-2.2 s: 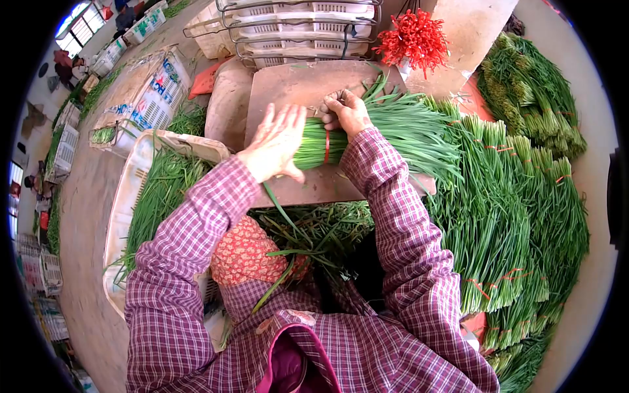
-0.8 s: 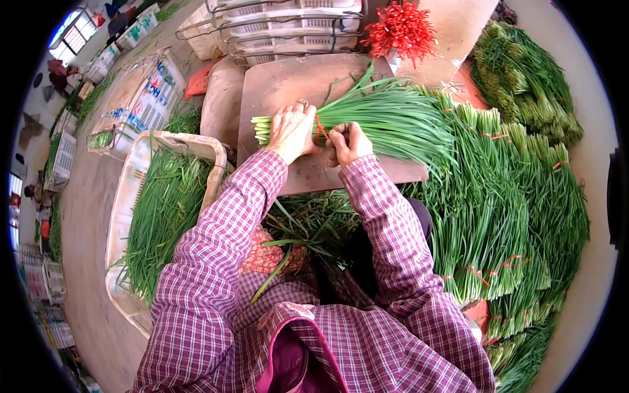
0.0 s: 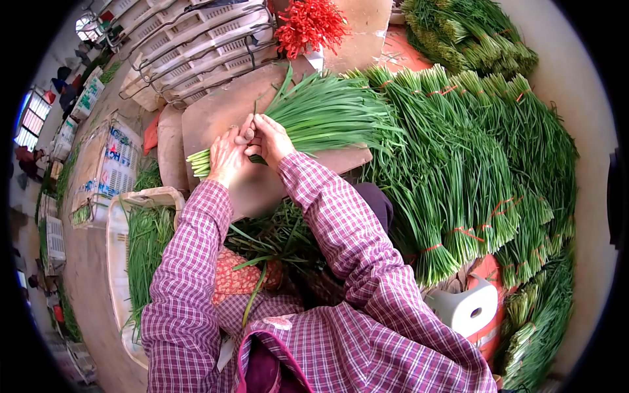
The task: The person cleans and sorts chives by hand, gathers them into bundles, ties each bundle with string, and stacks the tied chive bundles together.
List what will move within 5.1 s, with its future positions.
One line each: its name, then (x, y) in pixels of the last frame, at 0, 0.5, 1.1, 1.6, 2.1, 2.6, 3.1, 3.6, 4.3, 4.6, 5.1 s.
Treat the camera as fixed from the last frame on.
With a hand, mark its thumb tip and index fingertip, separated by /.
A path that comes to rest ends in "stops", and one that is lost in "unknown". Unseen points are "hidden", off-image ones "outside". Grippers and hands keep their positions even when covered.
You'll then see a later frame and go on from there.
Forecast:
left hand: (255, 164)/(246, 133) (248, 146)/(249, 132) (255, 167)/(256, 121) (259, 172)/(254, 118) (287, 174)/(293, 130) (292, 171)/(298, 143) (288, 151)/(288, 144) (289, 148)/(290, 143) (278, 162)/(278, 159) (276, 166)/(276, 161) (277, 168)/(277, 159)
right hand: (256, 114)/(252, 123) (240, 136)/(241, 143) (291, 128)/(301, 129) (315, 134)/(328, 133) (312, 137)/(318, 134) (311, 152)/(316, 148) (304, 158)/(309, 156) (303, 157)/(307, 154) (294, 169)/(300, 169) (290, 150)/(296, 149) (276, 151)/(289, 144)

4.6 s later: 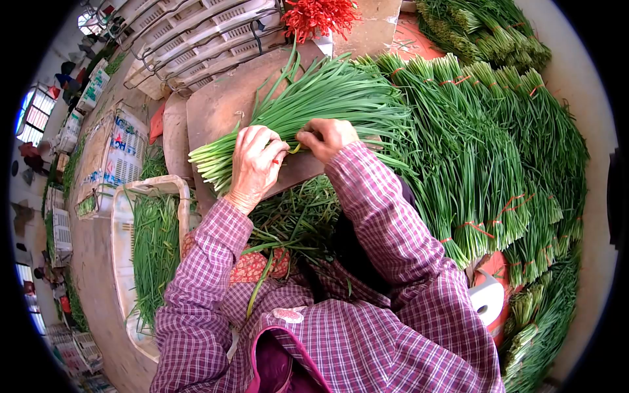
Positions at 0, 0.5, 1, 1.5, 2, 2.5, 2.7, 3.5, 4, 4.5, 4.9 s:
left hand: (282, 153)/(283, 149) (284, 155)/(284, 147) (266, 154)/(260, 131) (268, 127)/(255, 104) (279, 125)/(270, 104) (277, 125)/(269, 108) (277, 122)/(268, 106) (276, 119)/(269, 104) (277, 120)/(268, 105) (269, 136)/(267, 126) (271, 146)/(272, 139)
right hand: (297, 136)/(305, 136) (283, 138)/(297, 131) (289, 141)/(299, 136) (305, 160)/(300, 155) (302, 153)/(300, 142) (294, 132)/(303, 129) (290, 136)/(297, 132) (282, 137)/(291, 131) (282, 144)/(291, 139) (288, 141)/(297, 138) (287, 146)/(295, 141)

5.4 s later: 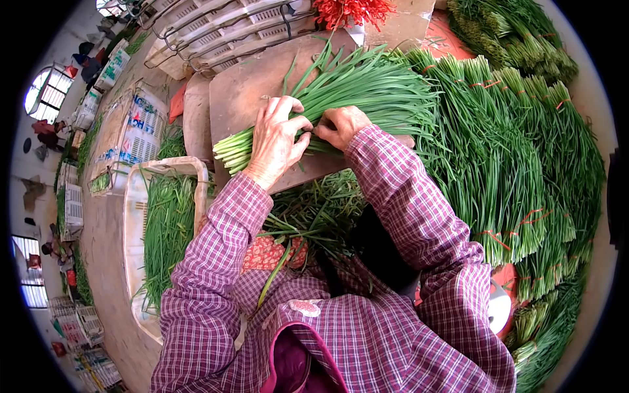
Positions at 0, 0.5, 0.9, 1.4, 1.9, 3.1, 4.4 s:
chive bundle tied with red string: (327, 100) (340, 99) (344, 114) (330, 100) (253, 96) (218, 145) (253, 167)
left hand: (306, 136)/(306, 128) (327, 129)/(326, 122) (307, 97)/(292, 65) (312, 108)/(304, 97) (181, 136)/(241, 106) (246, 214)/(238, 170) (280, 240)/(269, 186)
right hand: (315, 132)/(323, 129) (334, 120)/(338, 123) (371, 181)/(360, 181) (325, 200)/(330, 180) (268, 153)/(291, 111) (196, 112)/(196, 83) outside

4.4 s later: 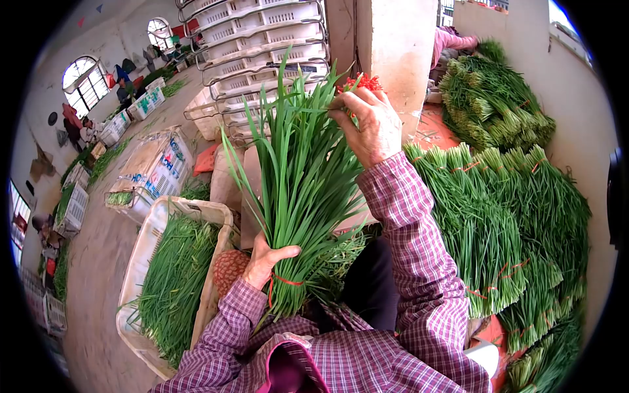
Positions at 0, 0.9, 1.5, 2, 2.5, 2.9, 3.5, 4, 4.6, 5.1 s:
chive bundle tied with red string: (295, 196) (304, 198) (299, 200) (303, 201) (297, 202) (282, 187) (278, 200) (333, 209) (335, 188) (358, 173)
left hand: (297, 250)/(293, 221) (307, 247)/(299, 223) (308, 247)/(299, 223) (310, 249)/(300, 225) (293, 239)/(293, 220) (276, 213)/(277, 199) (273, 218)/(266, 193) (262, 217)/(280, 225) (311, 188)/(318, 180) (343, 175)/(341, 158)
right hand: (335, 113)/(337, 104) (313, 148)/(323, 146) (306, 148)/(314, 149) (311, 149)/(323, 149) (358, 103)/(343, 109) (293, 216)/(314, 185) (312, 210)/(332, 195) (353, 215)/(315, 226) (371, 235)/(355, 219) (445, 222)/(441, 218)

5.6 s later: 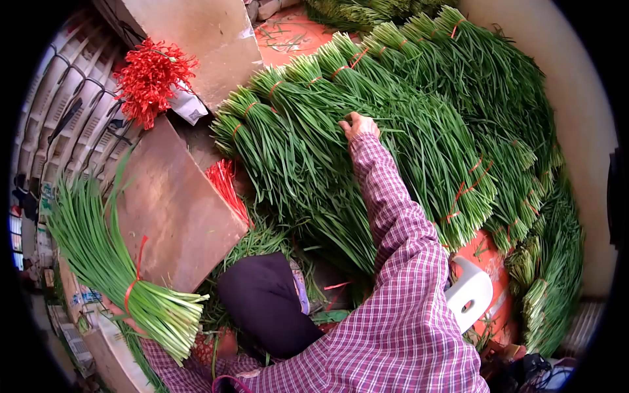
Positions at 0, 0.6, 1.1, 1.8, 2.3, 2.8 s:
chive bundle tied with red string: (110, 270) (138, 249) (137, 249) (138, 240) (173, 203) (283, 117)
left hand: (101, 286)/(100, 269) (116, 274)/(117, 262) stops
right hand: (341, 123)/(349, 118) (341, 103)/(341, 100) (364, 89)/(366, 92) (353, 128)/(359, 128) (280, 210)/(249, 159) (337, 174)/(343, 96)

